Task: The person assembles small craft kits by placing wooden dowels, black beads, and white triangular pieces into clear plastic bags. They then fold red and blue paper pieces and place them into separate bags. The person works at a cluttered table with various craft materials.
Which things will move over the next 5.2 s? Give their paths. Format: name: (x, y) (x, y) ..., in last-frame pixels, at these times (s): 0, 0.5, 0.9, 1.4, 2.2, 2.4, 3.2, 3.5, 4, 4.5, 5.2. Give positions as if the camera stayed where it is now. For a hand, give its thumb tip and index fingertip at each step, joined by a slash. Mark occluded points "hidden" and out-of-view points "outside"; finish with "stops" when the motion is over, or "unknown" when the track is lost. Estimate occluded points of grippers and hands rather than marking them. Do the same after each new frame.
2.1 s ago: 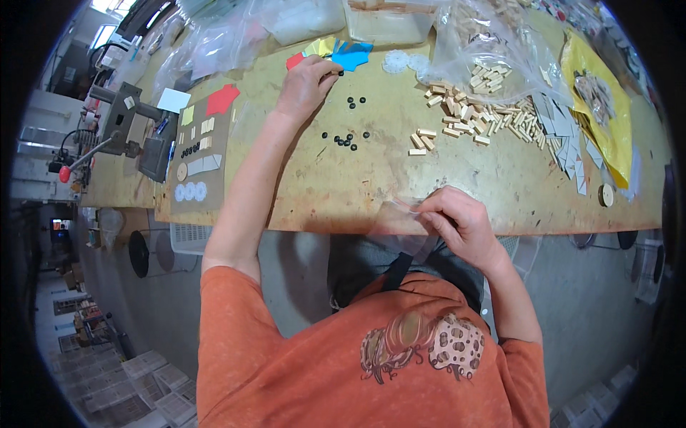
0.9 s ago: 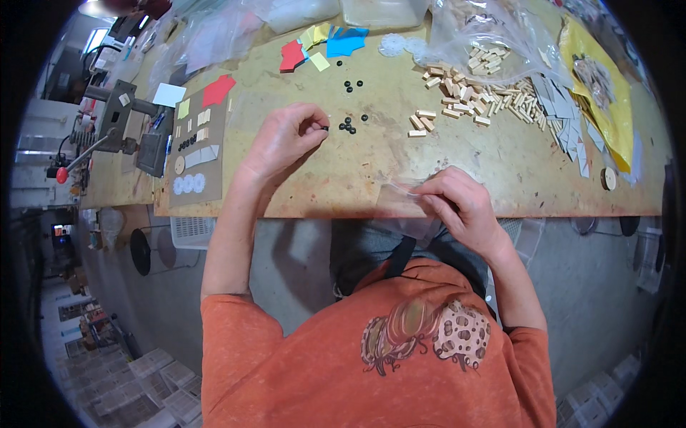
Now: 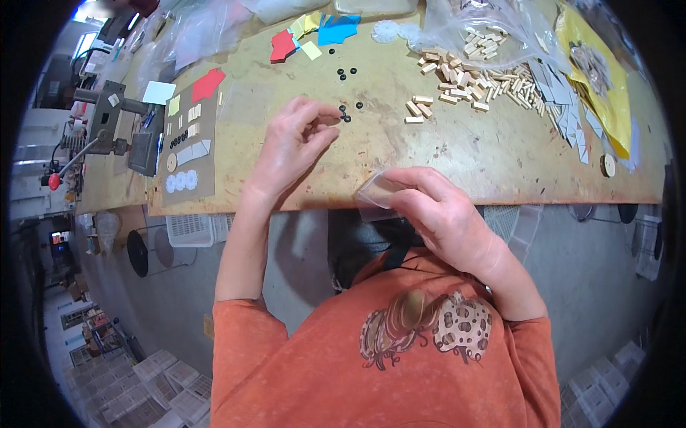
small clear zip bag: (381, 198) (386, 197) (378, 193) (380, 196) (392, 191) (387, 197) (413, 186) (435, 198) (442, 195) (432, 189) (428, 177)
bunch of black beads: (344, 118) (343, 125) (362, 149) (385, 181) (397, 204) hidden hidden hidden hidden (431, 204) (430, 199)
few black beads: (345, 73) (345, 73) (345, 73) (345, 73) (379, 149) (389, 175) hidden hidden hidden hidden hidden
short wooden blocks: (418, 109) (418, 109) (418, 109) (418, 109) (418, 109) (418, 109) (418, 109) (414, 106) (422, 103) (432, 167) (426, 191)
short wooden block: (422, 100) (422, 100) (422, 100) (422, 100) (422, 100) (422, 100) (422, 100) (422, 100) (422, 100) (422, 100) (438, 158)
left hand: (336, 130)/(336, 118) (336, 129)/(336, 121) (357, 159)/(353, 149) (345, 85)/(349, 73) (368, 150)/(374, 139) (381, 174)/(385, 161) (407, 119)/(413, 102) (421, 112)/(421, 98) (423, 108)/(420, 100) (404, 114)/(411, 104) (400, 77)/(401, 65)
right hand: (404, 215)/(396, 198) (411, 207)/(407, 196) (399, 204)/(391, 190) (404, 204)/(396, 190) (409, 190)/(408, 181) (399, 200)/(398, 189) (434, 200)/(433, 190) (452, 208)/(454, 199) (461, 199)/(461, 194) (450, 187)/(450, 178) (452, 177)/(451, 168)

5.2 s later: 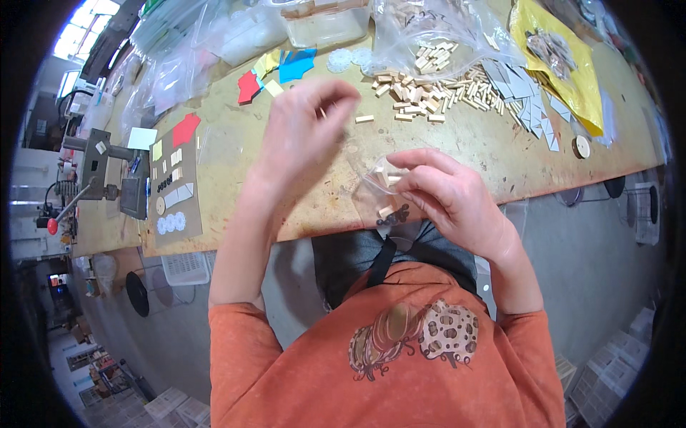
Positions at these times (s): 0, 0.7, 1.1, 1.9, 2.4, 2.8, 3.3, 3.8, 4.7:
small clear zip bag: (386, 198) (402, 195) (401, 203) (415, 195) (394, 194) (400, 199) (424, 182) (460, 212) (475, 196)
bunch of black beads: (393, 217) (408, 213) (405, 219) (415, 217) (394, 219) (397, 218) hidden hidden hidden
short wooden blocks: (386, 211) (403, 204) (398, 212) (398, 213) (397, 214) (401, 212) hidden hidden hidden
short wooden block: (391, 179) (409, 173) hidden hidden hidden hidden hidden hidden hidden
white plastic gears: (340, 60) (332, 77) (402, 164) (413, 179) (389, 192) (398, 186) (423, 188) (457, 214) (477, 202)
white plastic gear: (362, 57) (362, 57) (362, 57) (350, 70) (409, 160) hidden hidden hidden hidden
thin wooden dowels: hidden hidden hidden hidden hidden hidden hidden (452, 84) (480, 135)
left hand: (350, 107)/(351, 94) (329, 71)/(325, 67) (392, 171)/(390, 152) (362, 76)/(359, 59) (416, 141)/(415, 124) (397, 188)/(401, 170) (412, 184)/(419, 143) (450, 90)/(445, 80) (474, 139)/(472, 133)
right hand: (409, 194)/(406, 186) (424, 182)/(424, 174) (410, 196)/(404, 183) (434, 200)/(433, 190) (421, 185)/(418, 177) (420, 174)/(419, 168) (453, 194)/(452, 188) (479, 226)/(480, 221) (487, 189)/(486, 184)

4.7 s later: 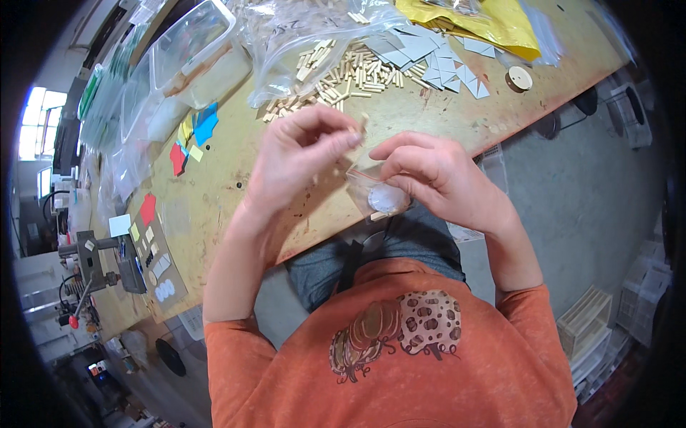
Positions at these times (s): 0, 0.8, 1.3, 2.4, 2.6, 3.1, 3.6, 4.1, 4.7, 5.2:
small clear zip bag: (381, 193) (397, 191) (393, 194) (392, 197) (390, 199) (380, 206) (391, 200) (387, 202) (391, 200) (401, 196)
white plastic gears: (386, 198) (401, 199) (400, 200) (398, 209) (398, 210) (389, 217) (398, 212) (394, 213) (400, 212) hidden
thin wooden dowels: (362, 127) (395, 179) hidden hidden hidden hidden hidden hidden hidden hidden
thin wooden dowels: hidden (368, 93) (356, 84) (358, 109) (374, 145) (384, 198) (393, 195) hidden hidden hidden
thin wooden dowels: hidden hidden hidden hidden hidden hidden (351, 104) (385, 155) (388, 200) hidden
left hand: (355, 136)/(356, 129) (366, 97)/(353, 92) (357, 91)/(345, 90) (351, 114)/(340, 111) (373, 143)/(368, 146) (334, 114)/(321, 111) (350, 112)/(333, 109) (381, 167)/(380, 160) (352, 93)/(338, 88) (392, 148)/(384, 151)
right hand: (392, 181)/(389, 175) (417, 178)/(417, 173) (411, 178)/(410, 172) (408, 193)/(410, 188) (407, 197)/(407, 191) (401, 205)/(399, 202) (410, 202)/(410, 196) (402, 203)/(402, 197) (412, 202)/(412, 196) (422, 198)/(420, 193)

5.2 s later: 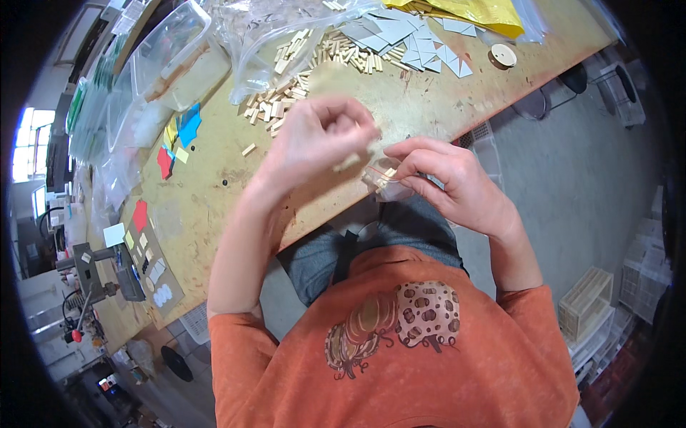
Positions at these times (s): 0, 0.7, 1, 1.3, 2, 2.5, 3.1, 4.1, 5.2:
small clear zip bag: (387, 180) (378, 185) (383, 185) (384, 183) (370, 187) (381, 185) (374, 181) (327, 165) (309, 135)
thin wooden dowels: hidden hidden (318, 67) (305, 61) (371, 182) hidden hidden hidden hidden
left hand: (374, 132)/(367, 135) (312, 83)/(313, 73) (312, 76)/(310, 68) (298, 52)/(300, 55) (342, 126)/(345, 117) (320, 69)/(314, 67) (328, 76)/(327, 66) (311, 164)/(301, 159) (308, 158)/(296, 158)
right hand: (409, 181)/(407, 175) (401, 187)/(401, 182) (406, 185)/(404, 182) (407, 185)/(403, 180) (396, 185)/(393, 180) (401, 183)/(401, 178) (393, 171)/(391, 168) (348, 166)/(332, 156) (455, 43)/(463, 40)

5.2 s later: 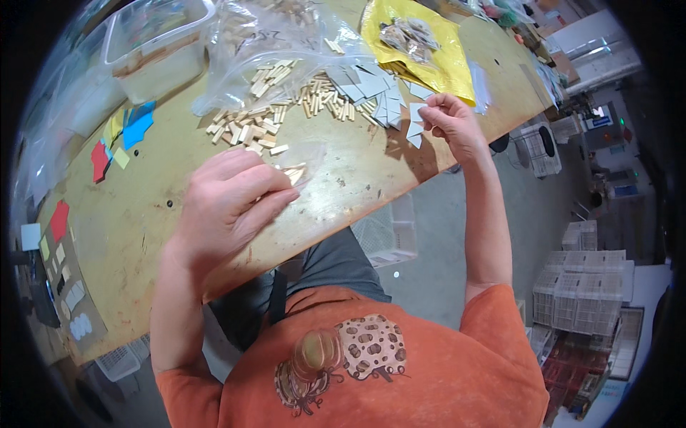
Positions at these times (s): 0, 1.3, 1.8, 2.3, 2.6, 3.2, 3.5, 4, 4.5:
small clear zip bag: (297, 171) (300, 201) (295, 179) (299, 175) (301, 175) (305, 176) (300, 176) (288, 188) (284, 190)
grey-white triangular pieces: (417, 120) (291, 180) hidden hidden hidden hidden hidden hidden hidden
grey-white flat pieces: hidden hidden (389, 105) (387, 111) (391, 110) (391, 113) (396, 107) (312, 111) hidden
left hand: (291, 194)/(279, 192) (302, 211)/(293, 202) (290, 192)/(278, 189) (291, 194)/(280, 192) (294, 196)/(281, 194) (299, 201)/(284, 196) (293, 195)/(282, 191) (285, 179)/(282, 172) (283, 180)/(277, 171)
right hand: (420, 109)/(426, 107) (306, 202)/(298, 194) (387, 114)/(393, 102) (401, 108)/(398, 100) (404, 110)/(401, 98) (400, 111)/(399, 111) (405, 109)/(398, 105) (321, 102)/(317, 95) (297, 166)/(293, 156)

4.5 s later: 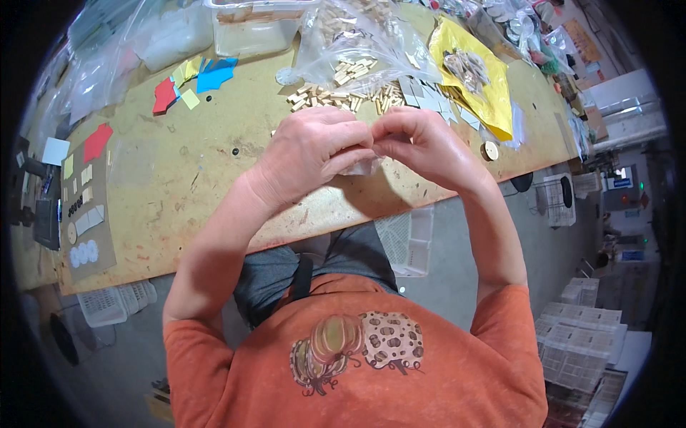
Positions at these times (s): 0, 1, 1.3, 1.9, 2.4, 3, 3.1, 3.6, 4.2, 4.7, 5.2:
small clear zip bag: (359, 164) (355, 154) (344, 152) (363, 153) (354, 155) (351, 164) (351, 167) (353, 153) (355, 157) stops
round wooden disc: (491, 150) (491, 150) (491, 150) (493, 149) (480, 126) hidden hidden hidden hidden (367, 150) hidden
left hand: (364, 154)/(360, 145) (360, 143)/(359, 137) (354, 135)/(352, 127) (343, 139)/(343, 133) (345, 141)/(345, 136) (357, 144)/(357, 136) (359, 147)/(358, 139) (363, 138)/(362, 105) (358, 168)/(370, 146) (356, 169)/(366, 148) (352, 169)/(362, 146)
right hand: (375, 147)/(371, 139) (362, 122)/(363, 117) (381, 141)/(366, 136) (479, 148)/(488, 143) (487, 129)/(488, 124) (378, 141)/(378, 139) (371, 143)/(373, 139) (376, 136)/(370, 137) (380, 145)/(373, 137) (380, 143)/(376, 140) (388, 145)/(385, 135)

